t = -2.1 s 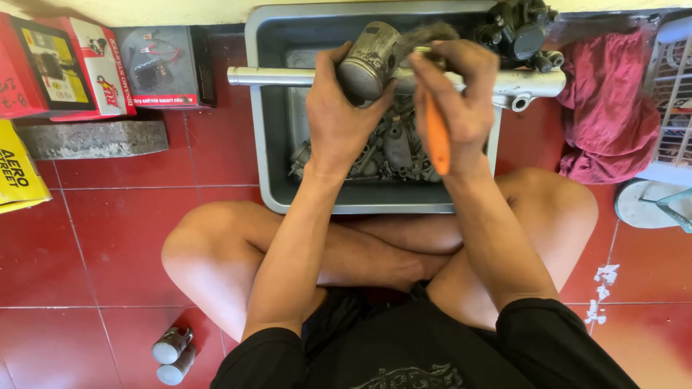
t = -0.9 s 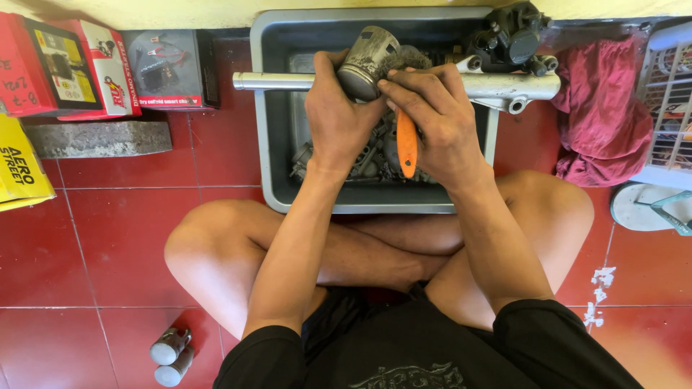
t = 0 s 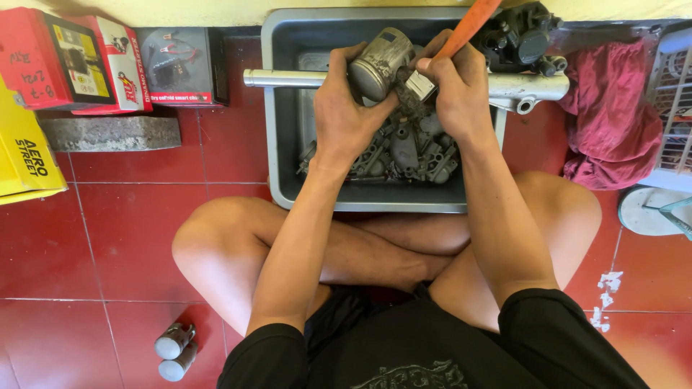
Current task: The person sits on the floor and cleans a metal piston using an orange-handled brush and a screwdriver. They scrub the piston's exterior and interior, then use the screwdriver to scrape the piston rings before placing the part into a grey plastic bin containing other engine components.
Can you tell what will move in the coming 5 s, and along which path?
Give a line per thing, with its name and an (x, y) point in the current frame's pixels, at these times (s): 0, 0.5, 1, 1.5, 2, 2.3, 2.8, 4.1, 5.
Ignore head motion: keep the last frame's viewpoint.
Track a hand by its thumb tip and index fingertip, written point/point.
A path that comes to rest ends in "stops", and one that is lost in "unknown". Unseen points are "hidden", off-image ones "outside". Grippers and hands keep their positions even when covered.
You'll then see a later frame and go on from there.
orange-handled brush: (446, 52) (438, 46) (432, 50) (442, 55) (473, 42) (438, 79) (412, 102) (438, 51) (466, 55)
metal piston: (381, 63) (382, 65) (381, 66) (377, 60) (377, 60) (375, 57) (374, 56) (381, 63) (357, 57)
left hand: (394, 98)/(361, 51) (396, 100)/(364, 52) (394, 101)/(366, 53) (396, 87)/(359, 55) (395, 89)/(362, 53) (391, 92)/(360, 46) (393, 87)/(360, 47) (391, 101)/(367, 49) (397, 92)/(346, 42)
right hand: (432, 66)/(422, 69) (420, 66)/(416, 71) (418, 67)/(416, 74) (422, 76)/(418, 77) (447, 50)/(445, 29) (397, 78)/(408, 56) (399, 72)/(402, 52) (419, 66)/(414, 69) (436, 66)/(434, 57)

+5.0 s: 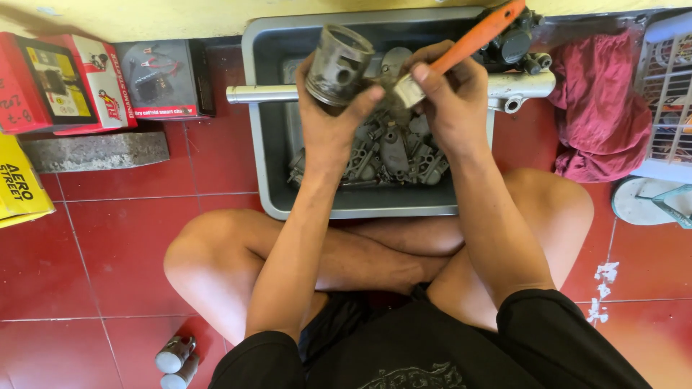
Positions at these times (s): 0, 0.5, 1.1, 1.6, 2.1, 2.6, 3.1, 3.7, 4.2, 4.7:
orange-handled brush: (449, 59) (439, 66) (413, 80) (380, 66) (388, 56) (434, 35) (443, 105) (422, 74) (457, 61) (390, 90)
metal piston: (338, 66) (343, 69) (292, 64) (309, 64) (339, 73) (338, 69) (378, 108) (355, 83) (358, 84) (349, 107)
left hand: (381, 100)/(327, 50) (368, 95)/(330, 56) (323, 75)/(291, 53) (340, 78)/(307, 54) (370, 89)/(324, 43) (369, 89)/(318, 50) (385, 143)/(381, 78) (350, 93)/(344, 57) (332, 85)/(352, 54) (324, 105)/(341, 79)
right hand: (419, 72)/(417, 63) (406, 80)/(414, 63) (436, 66)/(439, 63) (404, 80)/(405, 60) (404, 78)/(407, 57) (451, 59)/(449, 41) (459, 115)/(449, 97) (461, 69)/(462, 54) (543, 40)/(530, 39) (426, 70)/(421, 69)

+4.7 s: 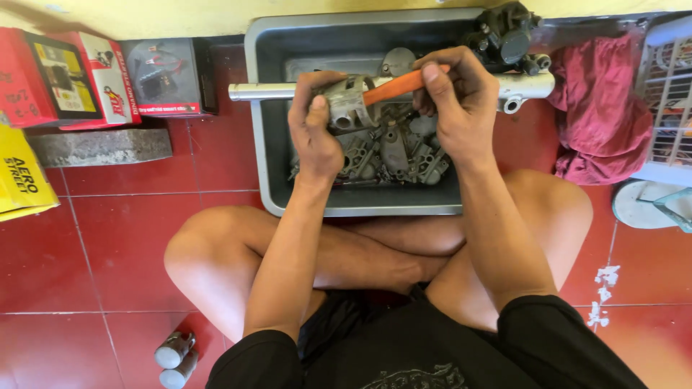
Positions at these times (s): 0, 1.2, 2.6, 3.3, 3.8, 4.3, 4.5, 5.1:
orange-handled brush: (391, 89) (474, 55) (542, 37) (424, 135) (469, 104) (443, 134) (454, 129) (491, 97)
metal piston: (349, 105) (313, 87) (306, 55) (365, 85) (367, 84) (351, 100) (356, 108) (368, 120)
left hand: (324, 103)/(342, 77) (277, 83)/(307, 66) (285, 66)/(318, 35) (357, 83)/(371, 51) (353, 85)/(359, 48) (320, 82)/(355, 55) (321, 91)/(366, 66) (398, 117)/(373, 71)
right hand: (427, 69)/(423, 68) (523, 52)/(532, 49) (580, 32)/(567, 38) (371, 133)/(371, 118) (397, 101)/(407, 81) (370, 129)/(378, 115) (380, 118)/(393, 102) (410, 99)/(420, 86)

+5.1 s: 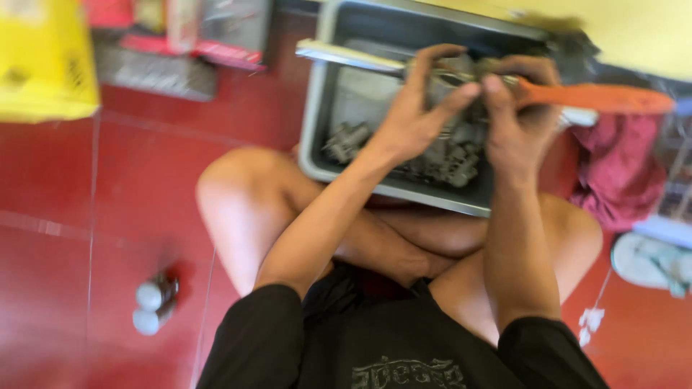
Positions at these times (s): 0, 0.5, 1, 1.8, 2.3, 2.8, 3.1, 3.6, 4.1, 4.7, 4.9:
orange-handled brush: (568, 95) (364, 200) (196, 302) (229, 245) (225, 247) (216, 252) (205, 243) (445, 34) outside (641, 62) (645, 61)
metal piston: (454, 86) (243, 229) (185, 295) (216, 265) (220, 263) (217, 263) (167, 294) stops
metal piston: (473, 75) (473, 75) (473, 75) (473, 75) (473, 75) (473, 75) (473, 75) (473, 75) (473, 75) (430, 98) (414, 107)
left hand: (473, 96)/(457, 50) (249, 194)/(261, 157) (165, 305)/(198, 273) (245, 265)/(183, 272) (252, 261)/(193, 268) (251, 259)/(189, 270) (250, 250)/(192, 261) (227, 281)/(189, 308) (387, 179)/(382, 151) (440, 79)/(421, 59) (423, 77)/(403, 61)
right hand: (488, 83)/(500, 73) (330, 207)/(322, 190) (206, 311)/(170, 287) (241, 267)/(220, 237) (242, 268)/(209, 230) (236, 273)/(204, 229) (200, 259)/(196, 243) (408, 61)/(382, 43) outside (618, 64)/(631, 74) (624, 65)/(634, 71)

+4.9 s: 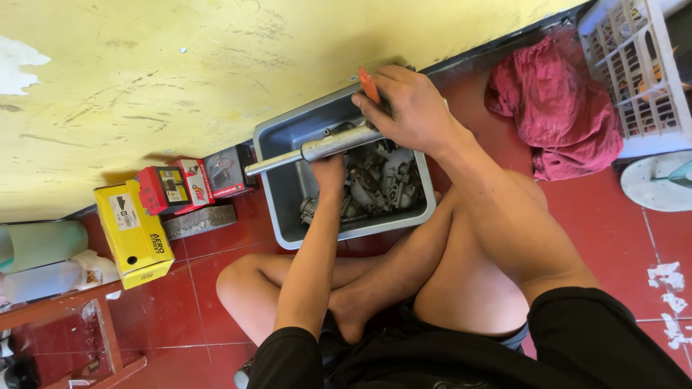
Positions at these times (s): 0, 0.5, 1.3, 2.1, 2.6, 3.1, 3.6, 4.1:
orange-handled brush: (371, 91) (344, 129) (348, 177) (322, 189) (329, 200) (311, 196) (320, 168) (327, 171)
metal piston: (324, 187) (307, 198) (312, 208) (326, 203) (326, 205) (330, 202) stops
left hand: (342, 147)/(330, 144) (291, 199)/(295, 186) (333, 208)/(296, 184) (345, 214)/(320, 190) (344, 215)/(321, 190) (351, 213)/(324, 190) stops
right hand: (359, 100)/(373, 98) (330, 137)/(331, 134) (334, 180)/(331, 173) (307, 206)/(308, 195) (311, 208)/(311, 197) (303, 221)/(305, 209) (310, 199)/(323, 190) (312, 195)/(316, 180)

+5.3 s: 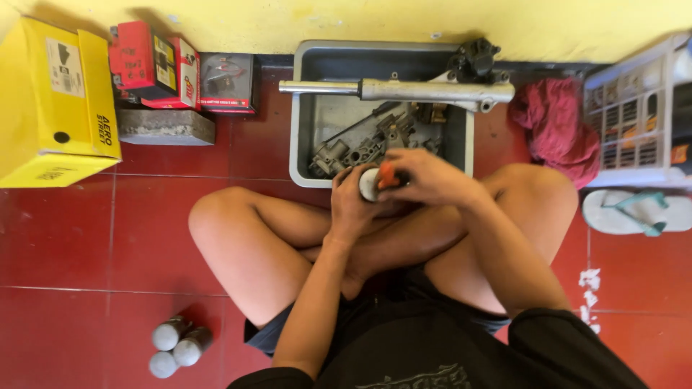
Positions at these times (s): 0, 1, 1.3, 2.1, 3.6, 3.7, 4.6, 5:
orange-handled brush: (387, 178) (390, 152) (383, 190) (399, 140) (390, 149) (383, 164) (391, 147) (412, 126)
metal piston: (372, 184) (369, 186) (367, 184) (369, 185) (358, 167) (358, 165) (351, 163) (320, 137)
left hand: (393, 199)/(373, 170) (391, 204)/(369, 173) (389, 201)/(370, 171) (392, 200)/(369, 171) (341, 147)/(358, 140) (341, 146)/(359, 139) (325, 147)/(352, 138) (304, 120)/(313, 112)
right hand: (381, 201)/(390, 184) (375, 186)/(384, 174) (382, 208)/(381, 194) (376, 173)/(379, 156) (373, 157)/(375, 146) (365, 167)/(363, 154) (373, 166)/(374, 157) (403, 142)/(398, 135)

